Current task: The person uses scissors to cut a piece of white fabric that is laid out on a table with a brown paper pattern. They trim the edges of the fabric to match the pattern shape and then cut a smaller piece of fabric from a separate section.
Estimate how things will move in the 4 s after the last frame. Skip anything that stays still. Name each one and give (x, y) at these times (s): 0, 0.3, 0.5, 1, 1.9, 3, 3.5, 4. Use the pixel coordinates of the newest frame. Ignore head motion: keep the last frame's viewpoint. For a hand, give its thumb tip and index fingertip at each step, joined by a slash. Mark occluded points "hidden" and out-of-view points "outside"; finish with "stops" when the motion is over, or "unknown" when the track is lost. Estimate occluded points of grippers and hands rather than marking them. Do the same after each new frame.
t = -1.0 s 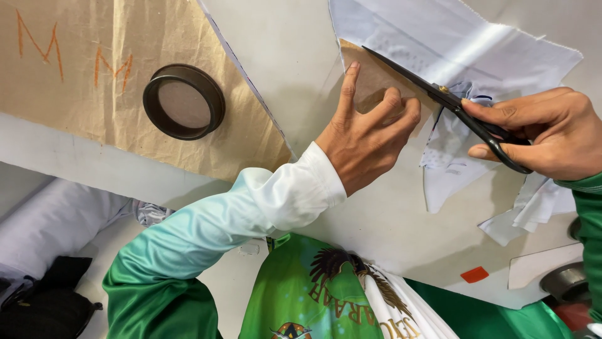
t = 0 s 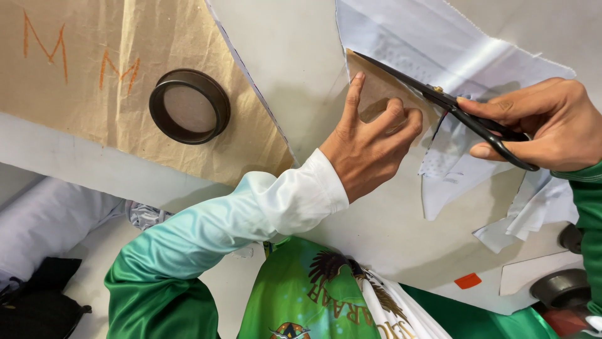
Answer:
black tailor's scissors: (445, 101) (440, 96) (441, 94) (439, 90) (487, 68) (465, 235) (462, 209) hidden
large irregular white fabric piece: (456, 68) (456, 68) (456, 68) (456, 68) (539, 57) (520, 68) hidden (120, 215)
left hand: (397, 130)/(409, 115) (398, 133)/(406, 119) (397, 132)/(404, 120) (399, 134)/(405, 120) (399, 138)/(420, 125) (465, 146)/(551, 77) outside (112, 225)/(108, 208)
right hand: (473, 155)/(461, 99) (469, 149)/(459, 95) (471, 146)/(461, 93) (469, 142)/(455, 88) (479, 124)/(495, 79) (428, 241)/(456, 240) (432, 220)/(453, 217) unknown

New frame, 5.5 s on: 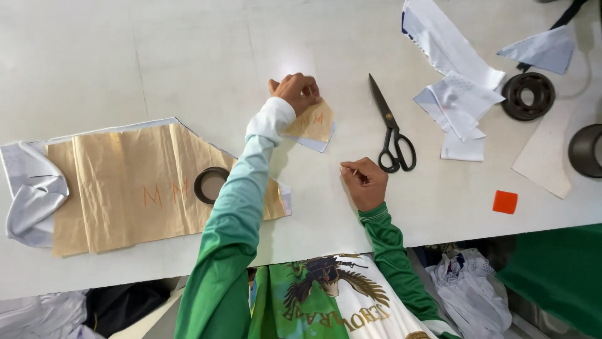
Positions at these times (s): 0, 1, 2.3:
small triangular brown paper pattern: (311, 121) (314, 77) (314, 77)
small triangular white fabric piece: (314, 143) (411, 188) (512, 59)
left hand: (317, 100)/(314, 97) (397, 186)/(430, 169) (488, 52)/(482, 39)
right hand: (342, 167)/(342, 165) (420, 182)/(441, 163) (559, 77)/(567, 71)

